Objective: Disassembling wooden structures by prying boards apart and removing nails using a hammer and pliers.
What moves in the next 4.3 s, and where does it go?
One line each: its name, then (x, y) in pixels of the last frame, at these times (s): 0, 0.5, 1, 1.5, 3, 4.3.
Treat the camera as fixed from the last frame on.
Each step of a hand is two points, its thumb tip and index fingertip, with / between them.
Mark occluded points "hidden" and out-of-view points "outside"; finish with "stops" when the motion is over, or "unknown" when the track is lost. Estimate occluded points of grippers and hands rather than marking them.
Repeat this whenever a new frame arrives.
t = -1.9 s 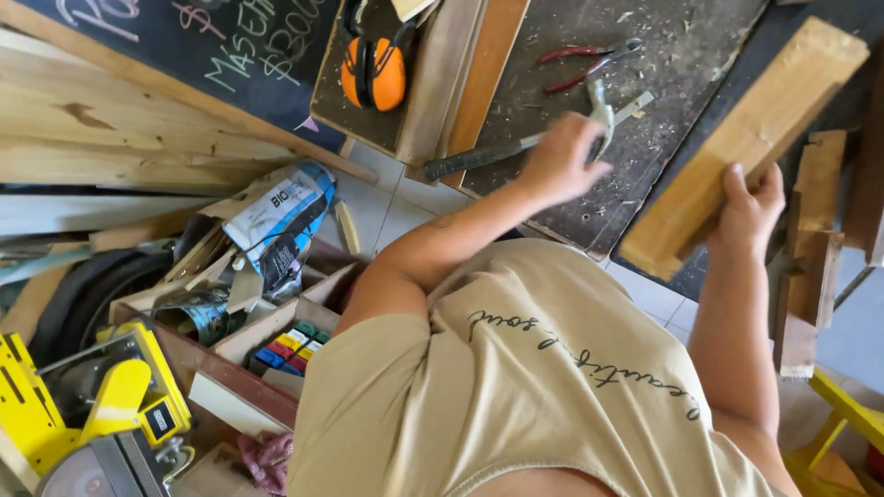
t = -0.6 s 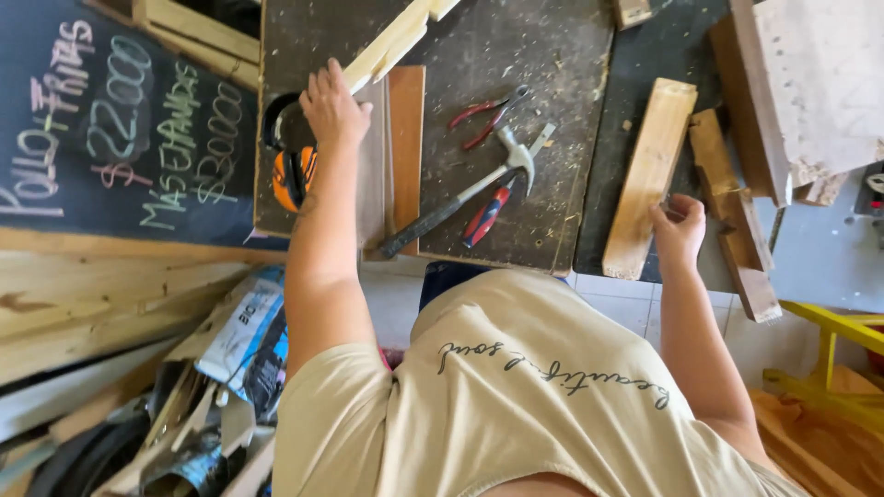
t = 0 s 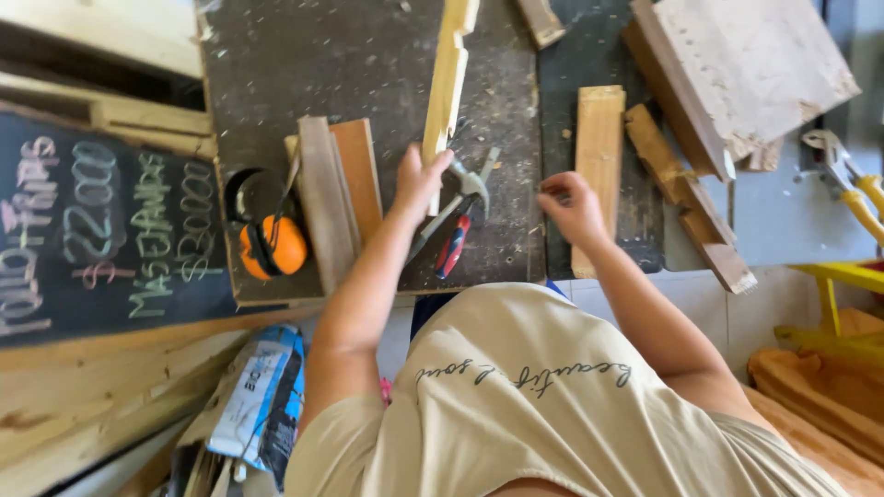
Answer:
pale notched wood strip: (447, 76) (594, 113) (619, 147) (613, 154) (603, 177) (603, 177)
left hand: (452, 151)/(433, 152) (575, 224)/(555, 210) (441, 245)/(431, 236) (364, 238)/(316, 232) (343, 228)/(294, 215) (349, 255)/(316, 240)
right hand: (542, 195)/(550, 182) (554, 207)/(561, 189) (605, 234)/(632, 200) (578, 236)/(596, 212) (521, 263)/(525, 248) (339, 238)/(350, 223)

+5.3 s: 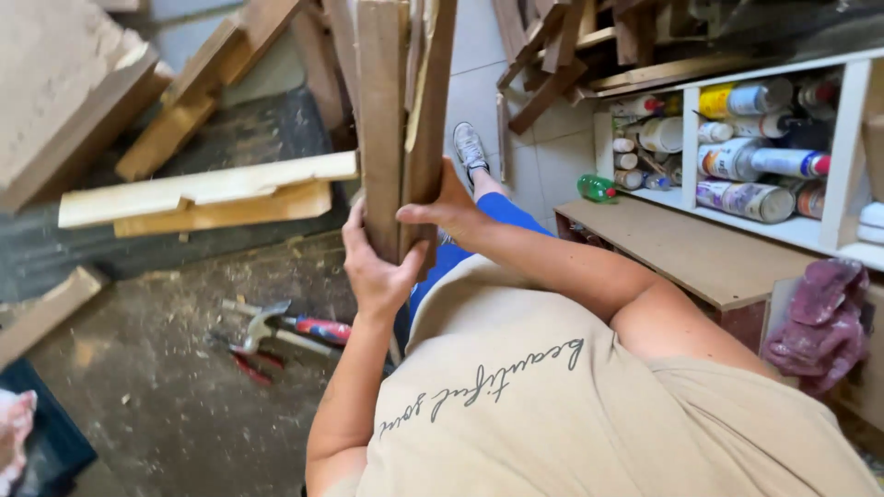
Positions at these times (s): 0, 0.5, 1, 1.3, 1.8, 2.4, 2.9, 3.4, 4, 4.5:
stack of brown boards: (401, 124) (575, 21) (634, 73) (636, 58) (628, 71) (645, 42) hidden hidden hidden hidden
brown notched wood piece: (200, 86) (200, 86) (200, 86) (200, 86) (200, 86) (200, 86) (200, 86) (200, 86) (208, 58) (191, 50)
left hand: (425, 241)/(358, 196) (511, 152)/(488, 132) (548, 108)/(537, 97) (528, 121)/(517, 115) (515, 126)/(505, 127) (505, 122)/(493, 124) (451, 131)/(436, 131) (356, 115)/(339, 112) (329, 72)/(321, 81) (221, 9)/(240, 43)
right hand: (397, 216)/(421, 162) (552, 62)/(582, 39) (625, 62)/(618, 90) (622, 44)/(624, 73) (639, 36)/(656, 64) (627, 67)/(659, 66) (535, 48)/(549, 39) outside outside outside

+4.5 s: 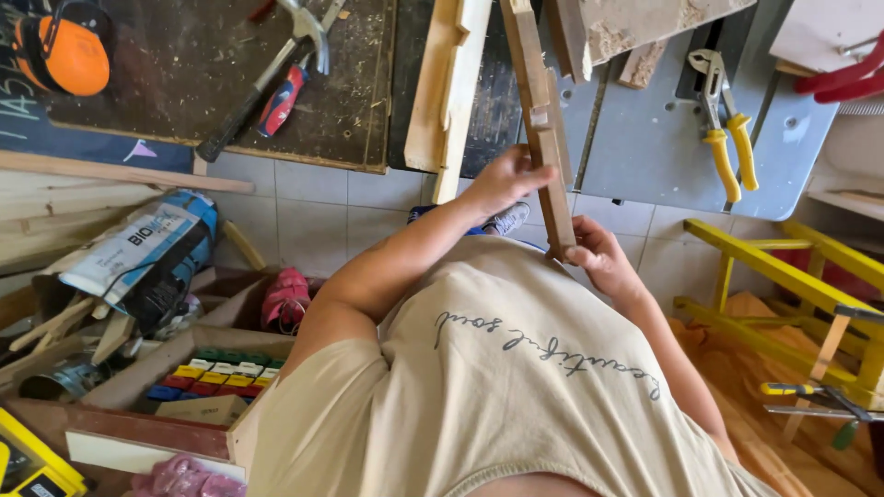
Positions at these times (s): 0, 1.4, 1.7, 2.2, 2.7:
pale notched wood strip: (464, 76) (384, 69) (315, 57) (330, 56) (352, 4)
brown notched wood piece: (541, 124) (336, 80) (279, 77) (319, 81) (310, 8)
left hand: (552, 172)/(537, 154) (341, 122)/(361, 93) (294, 125)/(314, 89) (343, 127)/(351, 105) (363, 113)/(378, 55)
right hand: (562, 248)/(557, 227) (391, 152)/(400, 113) (366, 154)/(376, 116) (369, 148)/(386, 120) (356, 174)/(387, 140)

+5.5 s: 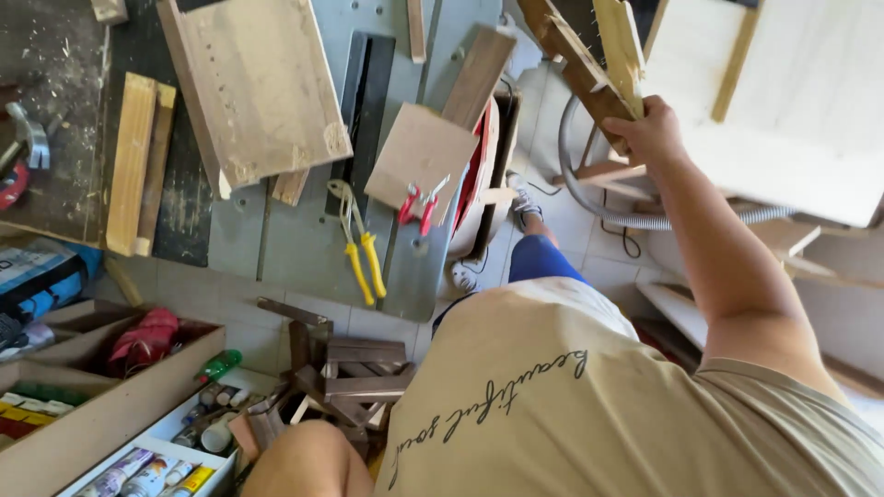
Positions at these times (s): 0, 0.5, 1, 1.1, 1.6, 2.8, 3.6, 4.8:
pale notched wood strip: (620, 48) outside outside outside outside outside outside hidden
brown notched wood piece: (576, 62) outside outside outside outside outside outside hidden
right hand: (598, 125)/(627, 112) (554, 13)/(569, 3) outside (493, 11)/outside (489, 10)/(496, 13) (485, 2)/(488, 11) outside (410, 227)/(406, 229)

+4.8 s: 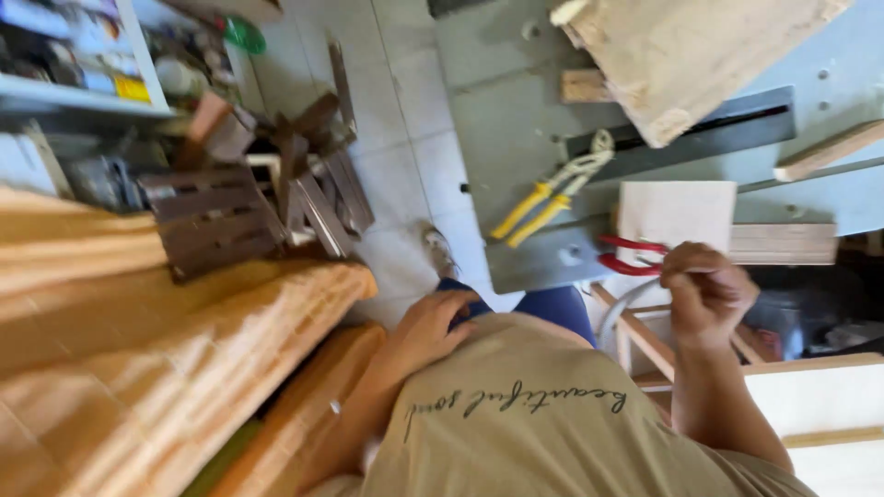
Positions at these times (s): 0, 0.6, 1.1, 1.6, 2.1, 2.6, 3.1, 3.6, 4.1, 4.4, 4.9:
left hand: (474, 324)/(478, 298) (284, 300)/(286, 274) (237, 140)/(242, 117) outside outside outside outside outside outside outside outside
right hand: (672, 266)/(673, 265) (329, 221)/(329, 213) (349, 56)/(355, 50) outside outside outside outside outside outside outside outside

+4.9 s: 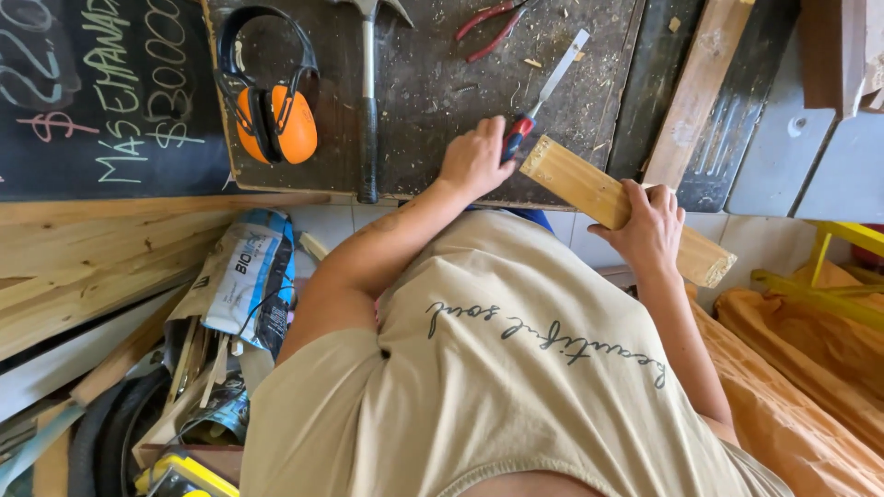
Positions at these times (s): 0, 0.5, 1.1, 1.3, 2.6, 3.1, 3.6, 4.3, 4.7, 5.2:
short golden pine board: (626, 211) (588, 177) (584, 162) stops
chisel with red and blue handle: (526, 124) (413, 62) stops
small red-handled cutting pliers: (497, 22) (497, 22) (518, 9) (522, 5) (461, 154) (463, 158) (463, 154) (470, 159) (465, 153) (459, 158)
left hand: (510, 158)/(497, 130) (419, 91)/(405, 78) (516, 54)/(499, 11) (510, 26)/(498, 17) (446, 179)/(439, 175) (465, 184)/(456, 189) (452, 188)/(440, 181) (457, 194)/(454, 194) (467, 185)/(461, 192) (442, 188)/(438, 191)
right hand: (593, 232)/(625, 183) (559, 203)/(585, 148) (517, 180)/(543, 116) (515, 170)/(540, 113) (505, 171)/(526, 109) stops

